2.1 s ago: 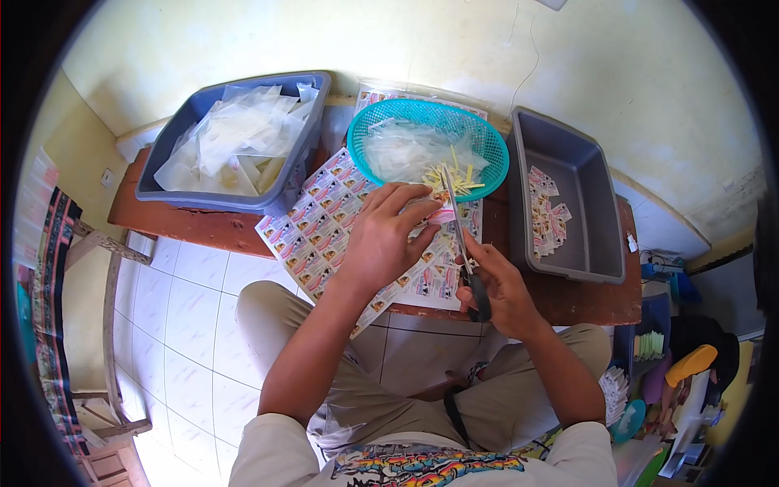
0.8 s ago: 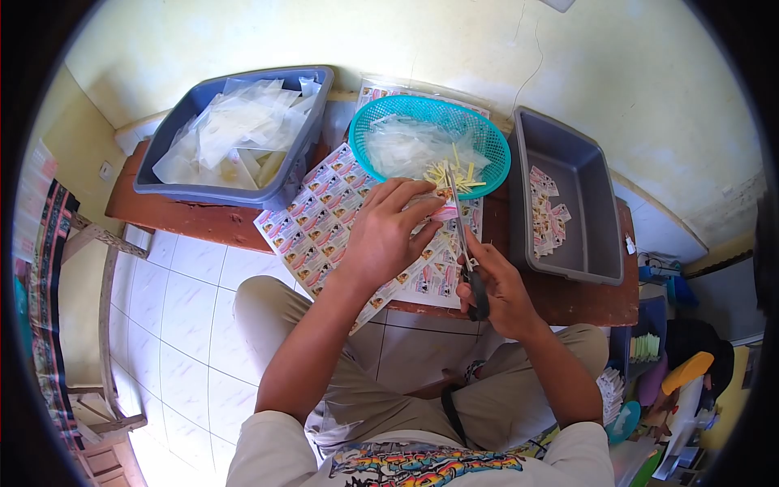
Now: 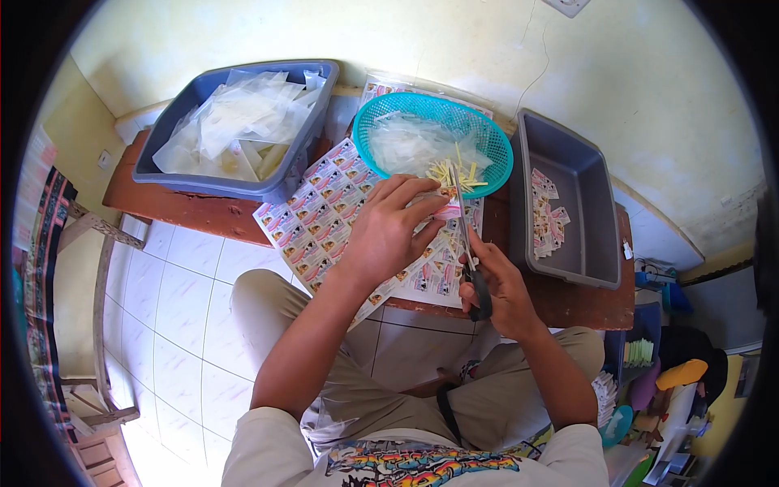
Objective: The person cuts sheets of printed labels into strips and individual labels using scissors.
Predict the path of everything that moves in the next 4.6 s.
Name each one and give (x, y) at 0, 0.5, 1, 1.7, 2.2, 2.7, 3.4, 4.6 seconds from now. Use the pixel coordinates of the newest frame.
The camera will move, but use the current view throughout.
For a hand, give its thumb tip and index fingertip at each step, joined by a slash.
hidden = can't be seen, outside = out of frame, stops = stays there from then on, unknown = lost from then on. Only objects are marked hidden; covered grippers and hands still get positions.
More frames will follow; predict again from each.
black-handled scissors: (470, 261) (470, 261) (470, 260) (469, 261) (471, 259) (470, 260) (458, 263) (449, 258)
left hand: (437, 222)/(444, 201) (437, 223)/(445, 201) (438, 223)/(445, 202) (437, 222)/(444, 202) (440, 227)/(449, 207) (441, 227)/(449, 207) (435, 218)/(441, 196) (451, 228)/(453, 197)
right hand: (454, 291)/(465, 228) (454, 290)/(467, 227) (453, 290)/(466, 228) (454, 291)/(466, 228) (454, 286)/(467, 226) (453, 287)/(467, 228) (457, 298)/(455, 244) (469, 241)/(466, 221)

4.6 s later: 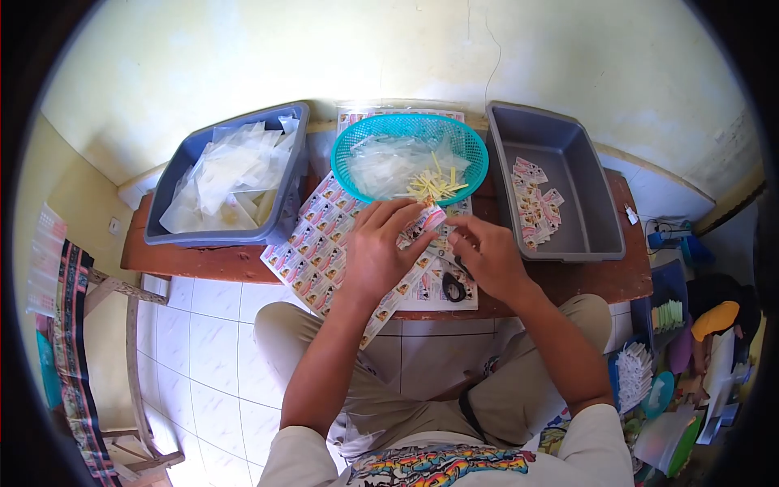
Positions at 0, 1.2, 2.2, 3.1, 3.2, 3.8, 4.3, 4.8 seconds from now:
small stack of cut labels: (432, 217) (528, 198) (551, 199) (537, 203) (537, 203) hidden hidden hidden
left hand: (429, 236)/(423, 207) (519, 184)/(513, 174) (548, 211)/(552, 186) (535, 217)/(535, 197) (526, 218)/(527, 199) (419, 256)/(415, 235) (401, 279)/(393, 263) (404, 285)/(393, 260)
right hand: (451, 244)/(446, 226) (546, 201)/(543, 177) (564, 196)/(562, 185) (561, 188)/(561, 176) (559, 182)/(557, 169) (456, 239)/(452, 222) (431, 275)/(423, 254) (424, 282)/(413, 262)

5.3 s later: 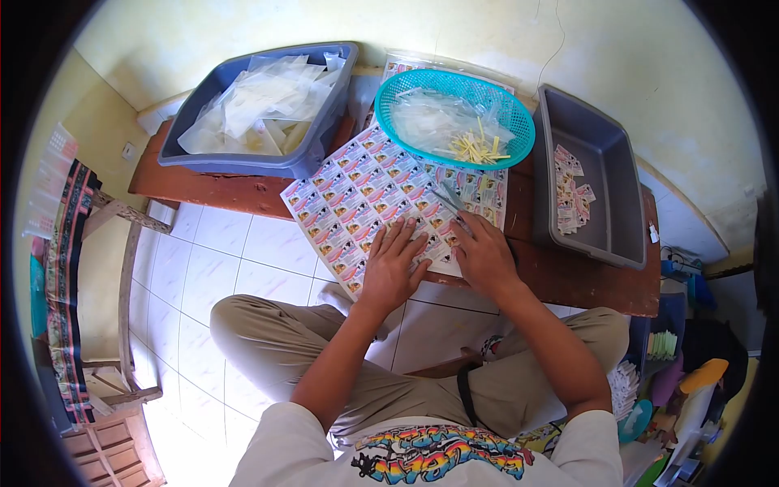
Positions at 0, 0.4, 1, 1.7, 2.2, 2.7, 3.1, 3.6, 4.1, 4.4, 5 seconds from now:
black-handled scissors: (460, 217) (460, 217) (468, 226) (466, 244) (491, 293) (496, 303) (481, 291) (475, 287) stops
large printed label sheet: (370, 208) (370, 208) (377, 210) (376, 210) (383, 212) stops
left hand: (426, 260)/(424, 234) (423, 241)/(411, 212) (425, 243)/(413, 211) (434, 241)/(414, 206) (436, 279)/(416, 214) (425, 280)/(417, 216) (432, 277)/(416, 218) (424, 246)/(416, 217) unknown
right hand: (456, 250)/(454, 223) (487, 257)/(481, 228) (481, 255)/(474, 221) (468, 285)/(469, 238) (490, 323)/(487, 278) (500, 337)/(490, 293) (480, 317)/(472, 277) (472, 313)/(466, 270) stops

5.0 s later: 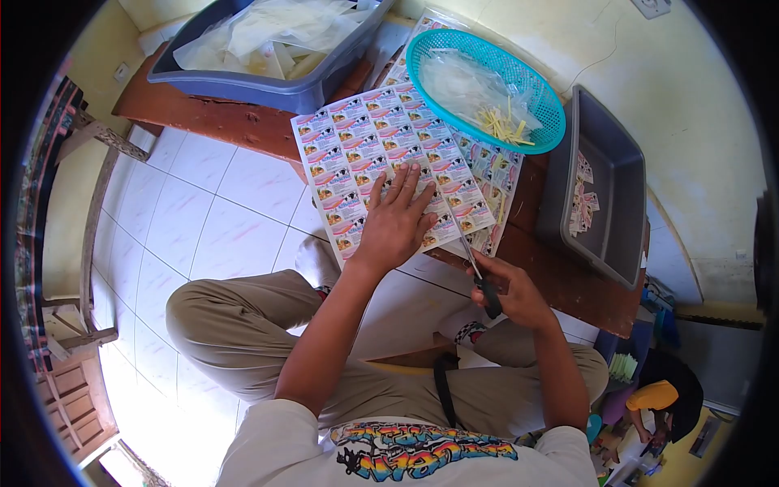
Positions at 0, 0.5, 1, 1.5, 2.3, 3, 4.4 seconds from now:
left hand: (432, 215)/(431, 183) (431, 215)/(430, 185) (431, 216)/(430, 185) (431, 216)/(430, 185) (421, 206)/(428, 186) (411, 196)/(417, 181) (406, 181)/(404, 163)

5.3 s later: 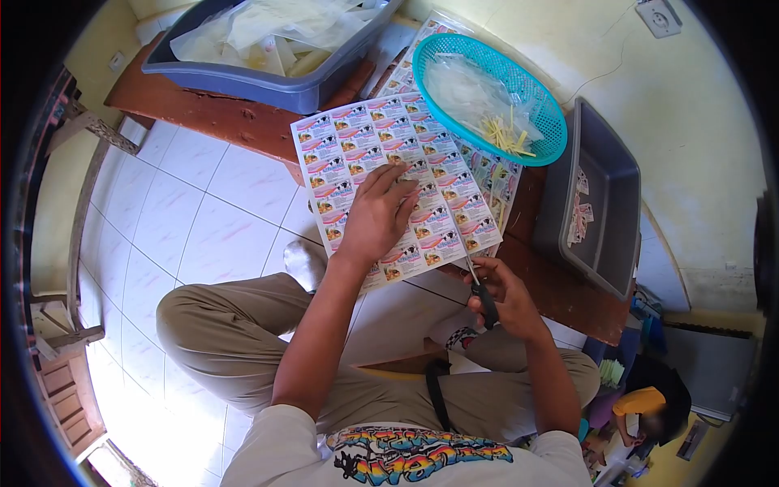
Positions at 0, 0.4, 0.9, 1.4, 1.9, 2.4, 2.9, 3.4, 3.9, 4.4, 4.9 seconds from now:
left hand: (413, 200)/(413, 184) (412, 193)/(410, 175) (407, 192)/(404, 166) stops
right hand: (468, 302)/(472, 261) (474, 303)/(476, 261) (468, 295)/(469, 259) (464, 294)/(467, 263) (465, 294)/(468, 262) (464, 290)/(471, 262) stops

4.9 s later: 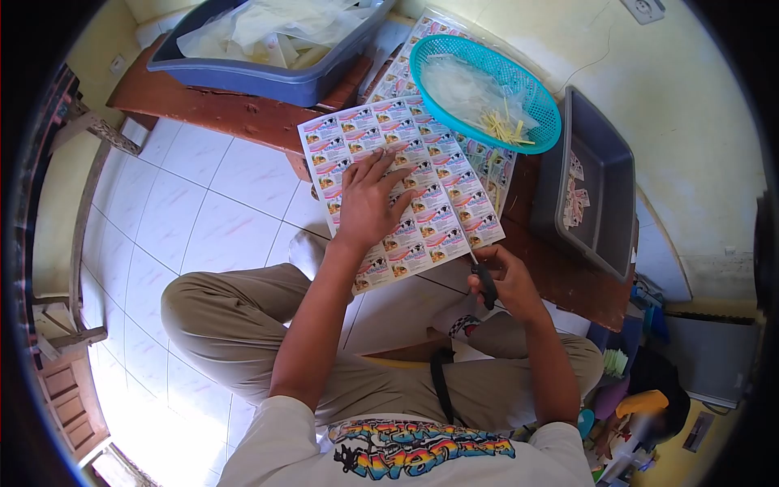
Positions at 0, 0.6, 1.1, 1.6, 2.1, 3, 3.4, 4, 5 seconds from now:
black-handled scissors: (476, 262) (474, 258) (474, 258) (472, 258) (472, 257) (472, 250) (472, 250) (472, 249) (467, 242)
right hand: (467, 279)/(473, 257) (466, 272)/(482, 247) (462, 273)/(471, 254) (459, 272)/(467, 253) (460, 273)/(467, 254) (459, 265)/(468, 244) (460, 264)/(468, 242) (462, 261)/(466, 243) (453, 253)/(456, 237)

